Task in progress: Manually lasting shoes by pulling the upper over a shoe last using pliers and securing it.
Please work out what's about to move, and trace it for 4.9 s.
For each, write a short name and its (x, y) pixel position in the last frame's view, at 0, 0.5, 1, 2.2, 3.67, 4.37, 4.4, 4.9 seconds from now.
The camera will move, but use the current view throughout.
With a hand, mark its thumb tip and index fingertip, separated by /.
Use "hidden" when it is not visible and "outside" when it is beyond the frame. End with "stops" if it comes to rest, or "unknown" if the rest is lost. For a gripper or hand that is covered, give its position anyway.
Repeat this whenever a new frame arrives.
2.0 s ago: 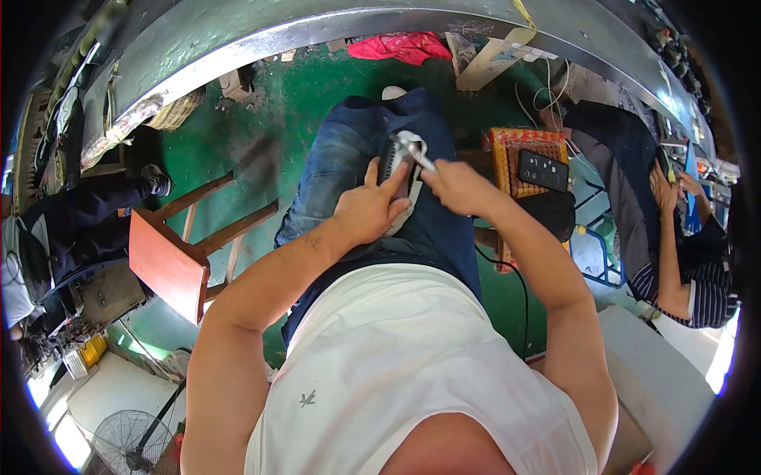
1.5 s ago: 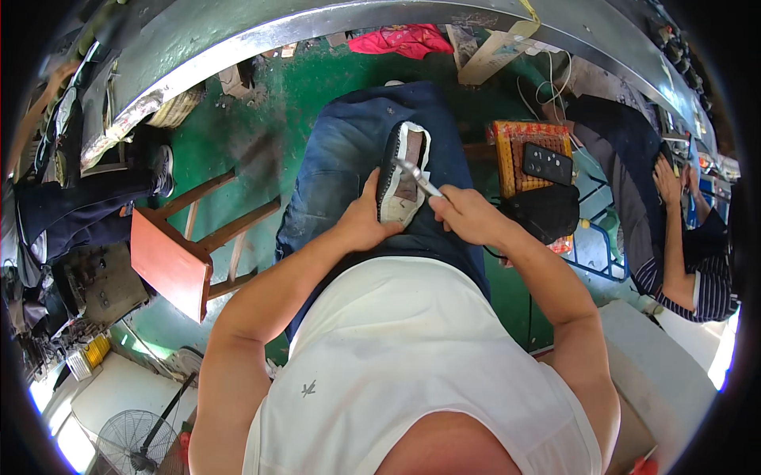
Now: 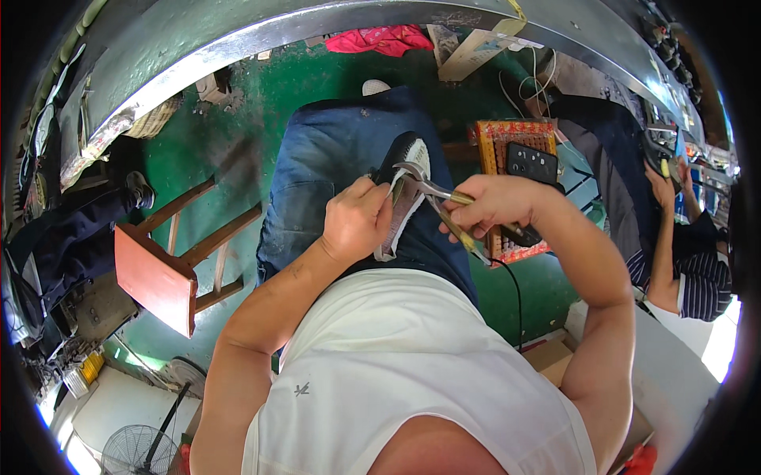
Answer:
metal lasting pliers: (440, 197) (420, 180) (413, 178) (416, 155) (430, 231) (402, 173) (409, 157) (458, 122)
black shoe on last: (402, 194) (387, 196) (384, 188) (388, 195) (392, 192) (386, 192) (386, 191) (266, 54)
left hand: (385, 197)/(385, 189) (366, 169)/(377, 165) (375, 157)/(377, 157) (402, 168)/(384, 166) (389, 219)/(360, 170) (387, 238)/(352, 169) (388, 237)/(353, 168) (245, 88)/(262, 38)
right hand: (452, 223)/(447, 224) (433, 200)/(451, 194) (420, 199)/(436, 201) (427, 158)/(434, 181) (438, 246)/(451, 253) (410, 187)/(424, 199) (412, 179)/(423, 195) (461, 134)/(455, 154)

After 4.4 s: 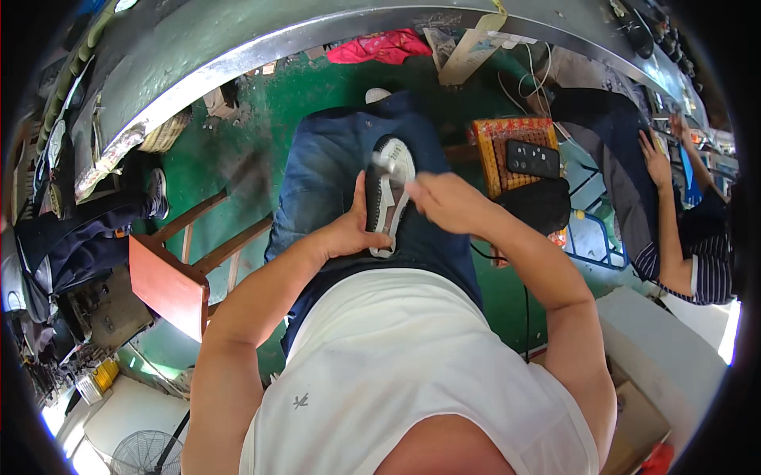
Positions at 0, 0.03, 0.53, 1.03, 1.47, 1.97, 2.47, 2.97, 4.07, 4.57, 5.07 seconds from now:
metal lasting pliers: (401, 176) (407, 160) (450, 123) (426, 141) (434, 127) (429, 131) (415, 172) (447, 179) (412, 165) (409, 176) (412, 156)
black shoe on last: (388, 196) (388, 195) (262, 70) outside outside outside outside hidden hidden hidden hidden
black shoe on last: hidden hidden outside outside outside outside (112, 61) (389, 187) (383, 211) (370, 212) (370, 203)
left hand: (390, 240)/(355, 175) (390, 239)/(356, 174) (241, 102)/(259, 56) outside outside outside (138, 102)/(143, 71) (385, 191)/(353, 175) (365, 159)/(394, 170) (353, 141)/(386, 158) (361, 133)/(383, 161)
right hand: (408, 189)/(423, 200) (409, 181)/(423, 197) (453, 134)/(450, 154) (419, 149)/(434, 166) (417, 113)/(424, 127) (413, 119)/(418, 132) (411, 182)/(415, 193) (434, 197)/(431, 191) (394, 197)/(397, 163) (383, 199)/(382, 168) (384, 181)/(387, 156)

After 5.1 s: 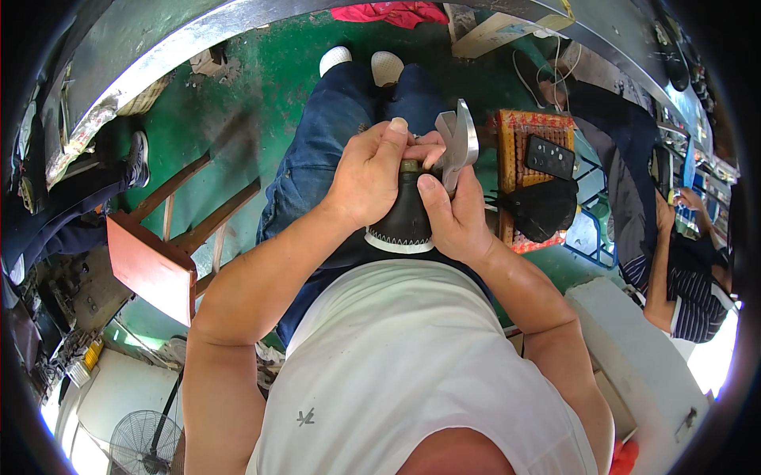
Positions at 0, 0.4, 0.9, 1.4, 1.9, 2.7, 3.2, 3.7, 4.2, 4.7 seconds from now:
metal lasting pliers: (457, 157) (457, 145) (452, 84) (450, 196) (422, 215) (438, 198) (420, 208) (439, 194) (446, 166) (427, 146)
black shoe on last: (403, 207) (409, 193) (423, 154) (396, 177) (404, 178) (412, 173) (400, 178) (397, 164) (407, 165) (410, 168)
left hand: (398, 119)/(416, 153) (408, 107)/(423, 134) (406, 187)/(382, 127) (373, 180)/(380, 166) (399, 225)/(372, 169) (408, 221)/(365, 172) (361, 183)/(383, 170) (361, 170)/(360, 157) (397, 185)/(396, 149) (398, 196)/(399, 156)
right hand: (420, 181)/(426, 150) (423, 206)/(429, 148) (438, 161)/(446, 108) (456, 233)/(449, 203) (471, 223)/(449, 193) (491, 221)/(472, 190) (455, 232)/(459, 221) (457, 223)/(452, 195) (461, 192)/(462, 190) (439, 163)/(454, 169)

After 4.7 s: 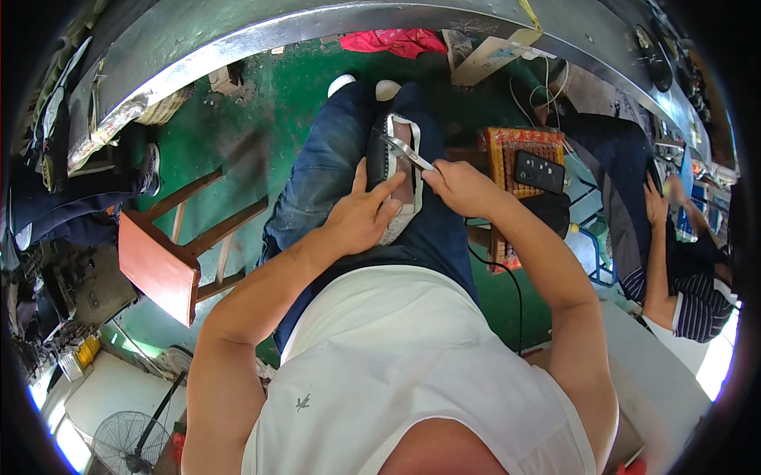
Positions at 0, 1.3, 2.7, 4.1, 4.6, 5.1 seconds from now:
metal lasting pliers: (414, 157) (434, 200) (437, 182) (414, 224) (430, 196) (541, 74)
black shoe on last: (397, 176) (394, 186) (399, 182) (394, 184) (399, 183) (266, 25)
left hand: (388, 203)/(389, 167) (382, 193)/(374, 176) (395, 171)/(401, 144) (399, 174)/(390, 144) (393, 225)/(364, 171) (225, 77)/(243, 29)
right hand: (424, 171)/(440, 179) (449, 234)/(442, 212) (443, 196)/(435, 210) (432, 240)/(433, 223) (439, 230)/(444, 225) (540, 107)/(545, 98)

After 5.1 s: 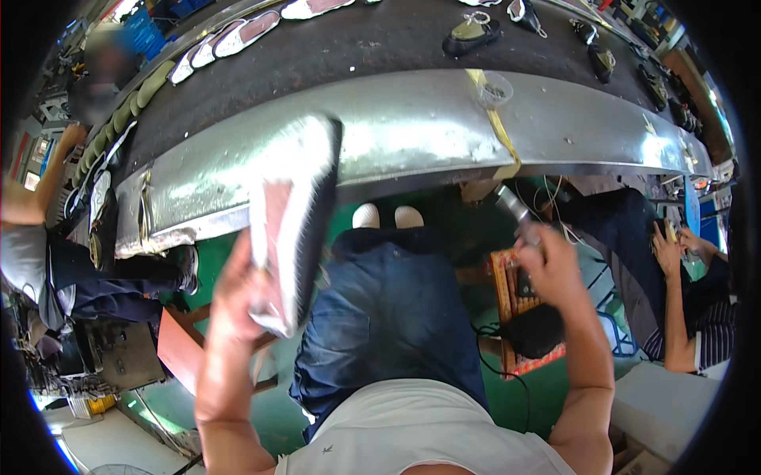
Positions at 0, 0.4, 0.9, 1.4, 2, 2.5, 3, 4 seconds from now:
metal lasting pliers: (520, 214) (547, 109) (547, 121) (542, 115) (472, 230) (430, 249) (442, 241) (444, 321)
black shoe on last: (293, 223) (270, 43) (263, 64) (263, 64) (263, 64) (263, 64) (263, 64) hidden
black shoe on last: hidden outside outside outside (394, 306) (403, 315) (409, 309) (409, 357)
left hand: (269, 272)/(275, 212) (268, 70)/(268, 54) (369, 2)/outside outside (387, 337)/(371, 291) (414, 271)/(413, 256) (418, 266)/(423, 243) (406, 367)/(401, 324)
right hand: (519, 248)/(525, 234) (545, 121)/(560, 113) (549, 137)/(563, 123) (543, 131)/(558, 118) (460, 257)/(463, 247) (427, 281)/(438, 261) (432, 271)/(438, 256) (417, 342)/(421, 327)

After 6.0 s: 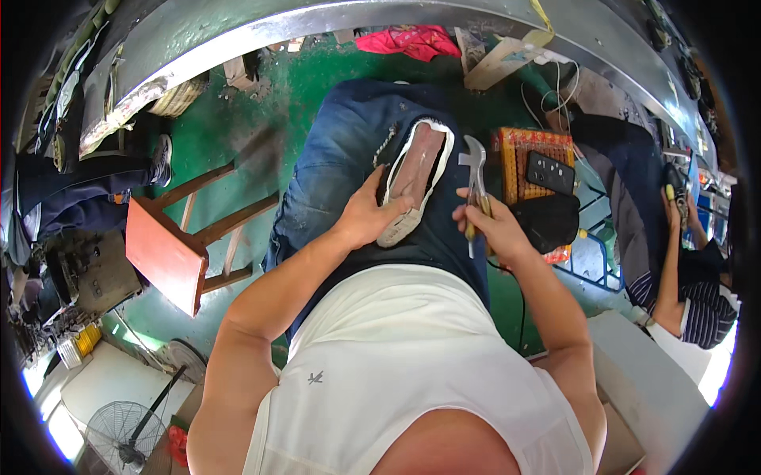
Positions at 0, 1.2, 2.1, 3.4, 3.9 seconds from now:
metal lasting pliers: (477, 190) (434, 170) (421, 178) (445, 190) (462, 175)
left hand: (400, 195)/(382, 168) (379, 166)/(379, 153) (393, 197)/(372, 168) (380, 161)/(378, 175) (416, 170)/(406, 173)
right hand: (460, 208)/(458, 196) (447, 195)/(449, 178) (430, 197)/(442, 204) (452, 222)/(460, 224) (469, 191)/(473, 203)

